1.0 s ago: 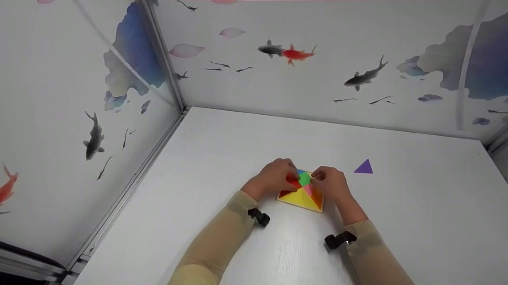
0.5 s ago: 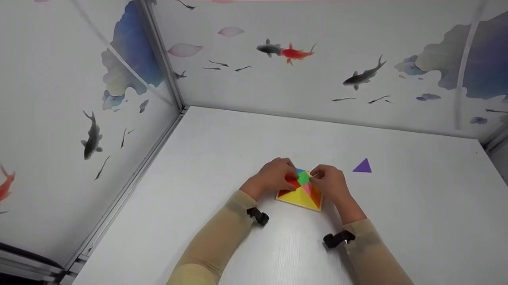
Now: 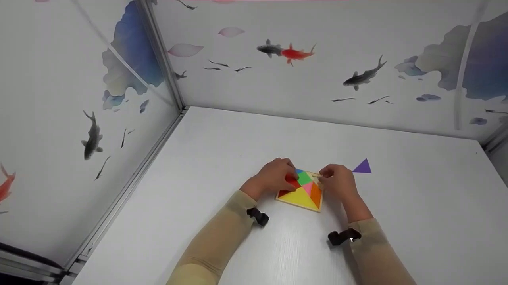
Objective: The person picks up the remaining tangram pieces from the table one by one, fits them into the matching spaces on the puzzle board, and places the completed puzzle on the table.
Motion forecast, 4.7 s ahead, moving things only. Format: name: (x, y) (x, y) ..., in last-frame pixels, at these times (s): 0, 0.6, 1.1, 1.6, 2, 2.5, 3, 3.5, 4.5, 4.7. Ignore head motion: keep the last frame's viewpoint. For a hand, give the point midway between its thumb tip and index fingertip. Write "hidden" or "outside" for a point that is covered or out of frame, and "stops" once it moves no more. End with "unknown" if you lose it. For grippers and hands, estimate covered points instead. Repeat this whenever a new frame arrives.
right hand: (322, 177) (348, 168) (365, 169) (368, 166) (363, 168) (365, 169) (366, 170) (367, 172) (376, 168) (372, 166)

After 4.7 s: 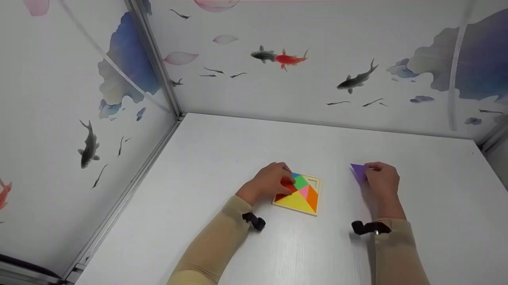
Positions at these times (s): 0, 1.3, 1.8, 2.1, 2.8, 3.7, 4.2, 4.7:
purple triangle tangram piece: (359, 172) (345, 172) (338, 173) (336, 173) (330, 174) (323, 176) (317, 177) (313, 180)
right hand: (368, 168) (352, 168) (345, 170) (344, 169) (338, 170) (330, 172) (324, 173) (319, 176)

